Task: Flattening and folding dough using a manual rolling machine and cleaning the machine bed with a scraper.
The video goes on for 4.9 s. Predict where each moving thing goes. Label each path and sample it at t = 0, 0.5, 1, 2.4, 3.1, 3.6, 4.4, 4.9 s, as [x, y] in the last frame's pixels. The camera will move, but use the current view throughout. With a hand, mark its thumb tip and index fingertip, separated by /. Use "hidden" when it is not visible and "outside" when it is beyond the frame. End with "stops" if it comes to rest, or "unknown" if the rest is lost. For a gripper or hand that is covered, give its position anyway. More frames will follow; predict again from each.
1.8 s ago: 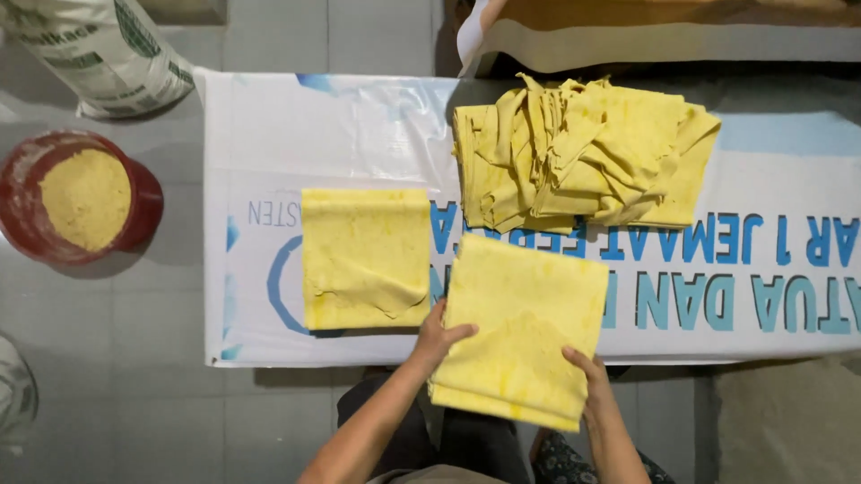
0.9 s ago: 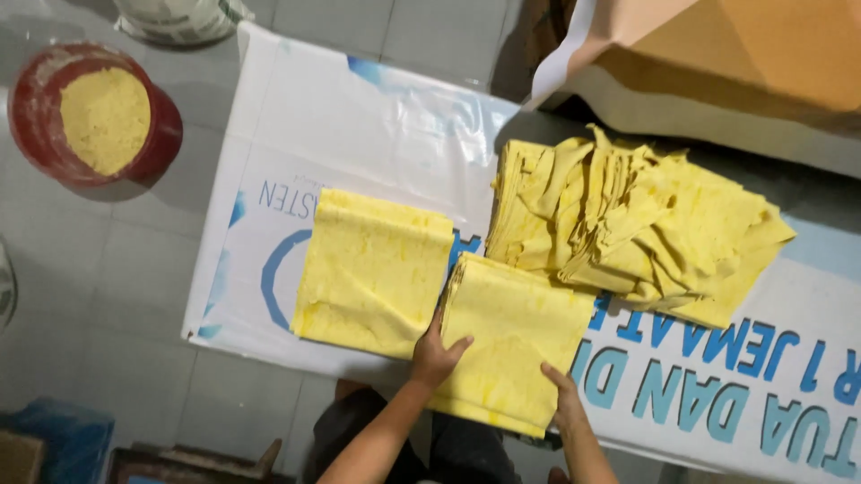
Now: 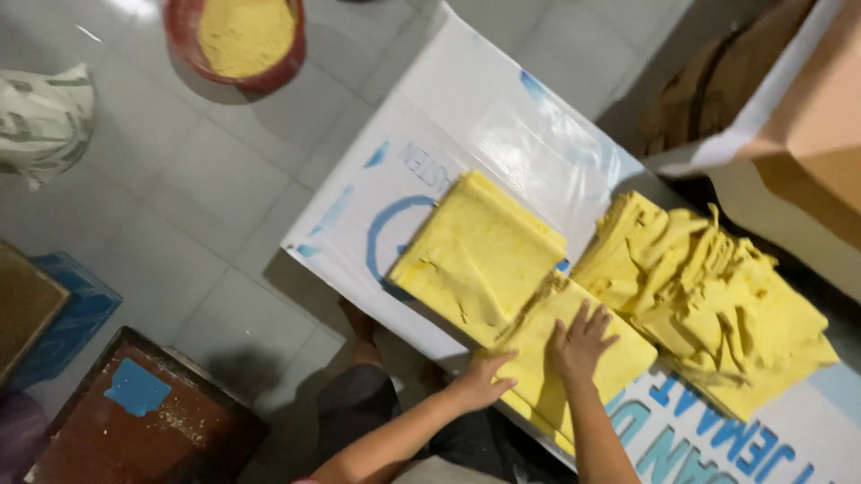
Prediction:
red basin of yellow dough crumbs: [237, 35] [237, 35] [237, 35] [252, 29] [246, 38] [132, 9] [131, 98] [157, 229]
folded yellow dough stack: [576, 360] [548, 355] stops
left hand: [514, 380]/[514, 350] [188, 317]/[193, 293] [40, 255]/[52, 262] [183, 47]/[167, 50] [167, 36]/[164, 47] outside outside outside
right hand: [559, 321]/[588, 301] [467, 280]/[494, 255] [432, 244]/[442, 244] [288, 29]/[304, 25] [288, 9]/[303, 21] outside [207, 98]/[203, 93] [220, 261]/[215, 257]

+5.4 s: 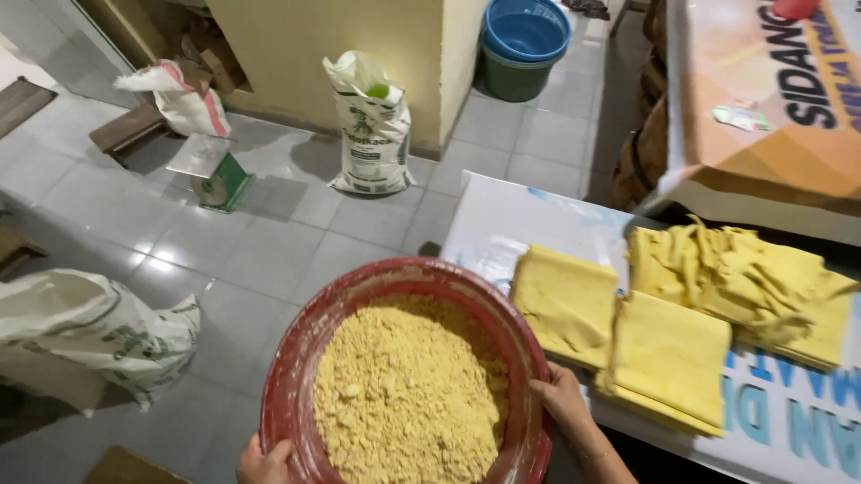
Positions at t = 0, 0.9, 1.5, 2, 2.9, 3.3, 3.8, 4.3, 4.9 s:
red basin of yellow dough crumbs: [408, 390] [658, 427] outside outside outside stops
folded yellow dough stack: [565, 304] [565, 304] [565, 304] [565, 304] [565, 304] [565, 304] [551, 301] [546, 303] [551, 297]
left hand: [286, 438]/[286, 438] [581, 405]/[578, 394] outside outside [595, 398]/[578, 393] [537, 358]/[527, 371] [549, 342]/[539, 354] [539, 353]/[529, 367] [544, 344]/[530, 363]
right hand: [533, 389]/[524, 381] outside outside outside [762, 350]/[763, 311] [600, 301]/[596, 270] [578, 285]/[578, 262] [578, 292]/[574, 265] [578, 289]/[574, 272]

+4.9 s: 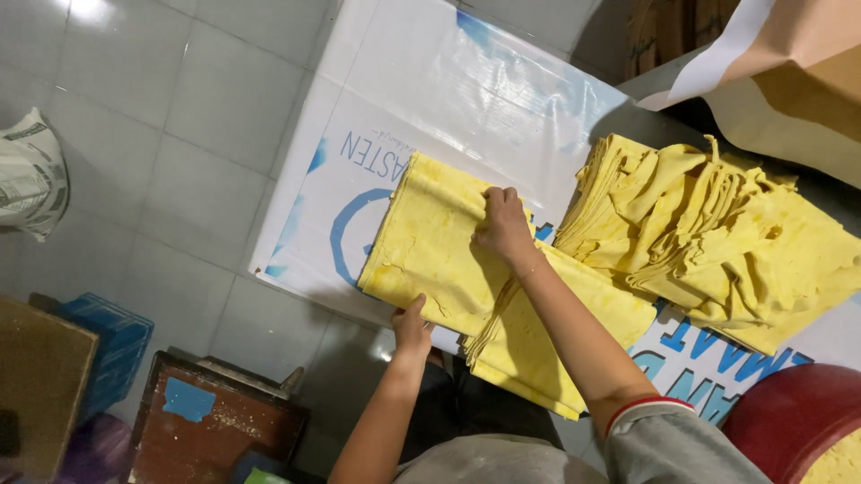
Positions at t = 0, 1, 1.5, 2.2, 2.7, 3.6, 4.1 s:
folded yellow dough sheet with small tears: hidden [409, 306] [363, 330] [496, 114] [513, 114] stops
left hand: [421, 296]/[407, 304] [410, 301]/[405, 297] [362, 318]/[352, 302] [517, 85]/[493, 94] [561, 81]/[504, 87] [425, 181]/[411, 185] [481, 244]/[444, 221]
right hand: [484, 234]/[487, 205] [501, 303]/[491, 273] [454, 365]/[431, 295] [532, 172]/[535, 183] [518, 208]/[516, 213] [497, 215]/[482, 220] [467, 198]/[479, 216]

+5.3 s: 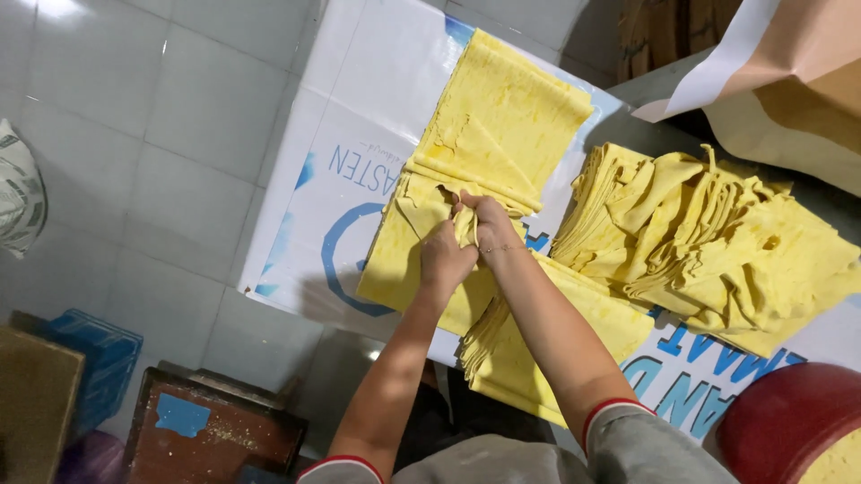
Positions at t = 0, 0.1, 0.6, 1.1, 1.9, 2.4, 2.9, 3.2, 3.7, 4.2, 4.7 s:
folded yellow dough stack: [430, 259] [431, 260] [427, 258] [442, 258] [445, 253] [399, 268] [356, 311] [342, 274] [339, 257] [352, 269] [352, 269]
left hand: [472, 251]/[459, 241] [468, 253]/[465, 247] [495, 262]/[472, 240] [466, 308]/[460, 282] [417, 256]/[393, 237] [363, 270]/[348, 243] [299, 320]/[291, 280] [288, 282]/[287, 255] [287, 259]/[258, 221] [538, 324]/[556, 305] [541, 344]/[559, 331]
right hand: [459, 196]/[459, 200] [459, 197]/[457, 201] [479, 178]/[465, 184] [548, 111]/[515, 135] [475, 271]/[496, 268] [418, 285]/[437, 281] [384, 339]/[401, 313] [360, 293]/[386, 277] [414, 312]/[444, 276] [578, 327]/[602, 285] [570, 354]/[577, 341]

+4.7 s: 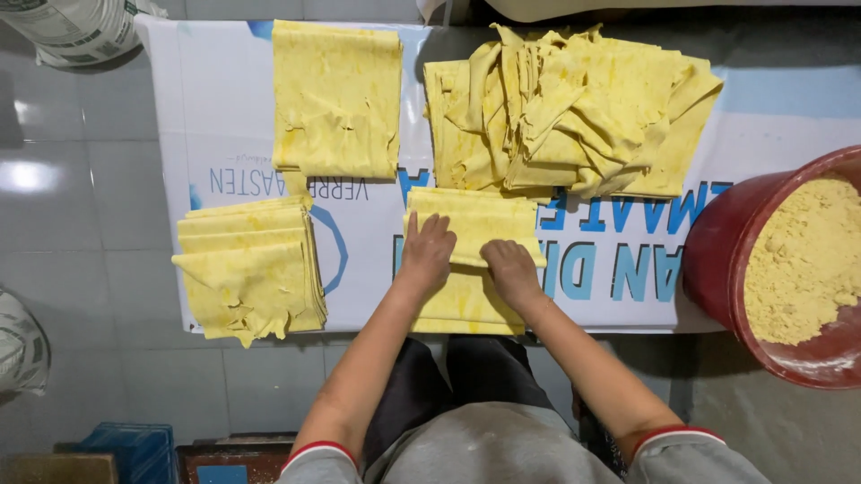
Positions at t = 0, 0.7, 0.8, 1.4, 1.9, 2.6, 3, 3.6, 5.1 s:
folded yellow dough stack: [468, 263] [468, 261] [470, 263] [469, 265] [468, 261] [465, 249] [465, 249] [465, 249] [447, 240]
pleated yellow dough sheet: [471, 247] [471, 232] [473, 242] [471, 245] [470, 232] [475, 275] [477, 293] [338, 125] [336, 93]
left hand: [438, 262]/[447, 243] [447, 238]/[451, 231] [450, 238]/[453, 237] [444, 246]/[455, 232] [442, 250]/[451, 222] [449, 270]/[460, 263] [446, 291]/[455, 290] [303, 135]/[316, 110] [376, 204]/[381, 206]
right hand: [487, 266]/[486, 251] [497, 249]/[495, 232] [498, 263]/[495, 243] [488, 267]/[487, 232] [484, 253]/[488, 228] [502, 291]/[487, 262] [504, 307]/[484, 282] [362, 130]/[338, 93] [471, 194]/[510, 168]

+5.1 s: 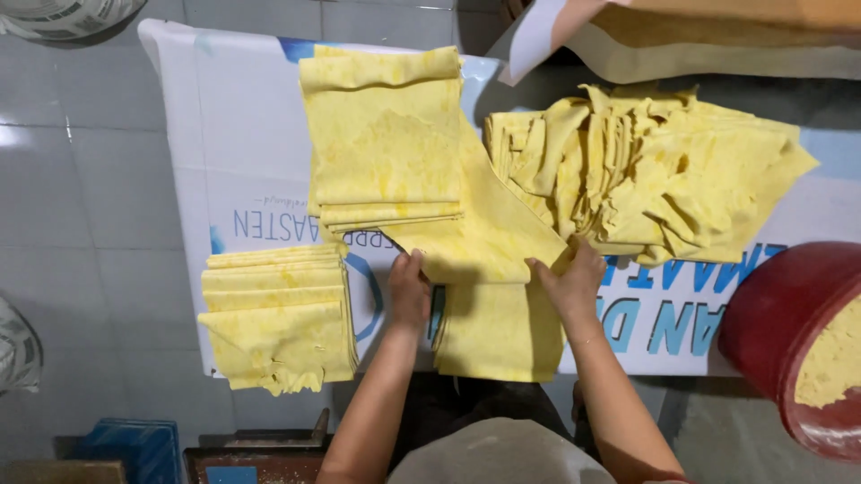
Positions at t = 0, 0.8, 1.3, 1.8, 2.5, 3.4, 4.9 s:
folded yellow dough stack: [498, 309] [505, 326] [507, 321] [508, 326] [495, 345] [489, 338] [484, 306]
left hand: [417, 255]/[420, 254] [483, 255]/[474, 251] [470, 261]/[453, 263] [434, 326]/[436, 312] [485, 383]/[473, 338] [500, 394]/[487, 385] [346, 156]/[311, 161]
right hand: [530, 266]/[574, 240] [509, 300]/[511, 284] [442, 324]/[445, 291] [454, 331]/[461, 297] [410, 316]/[401, 300] [386, 223]/[400, 200] [397, 187]/[456, 151]

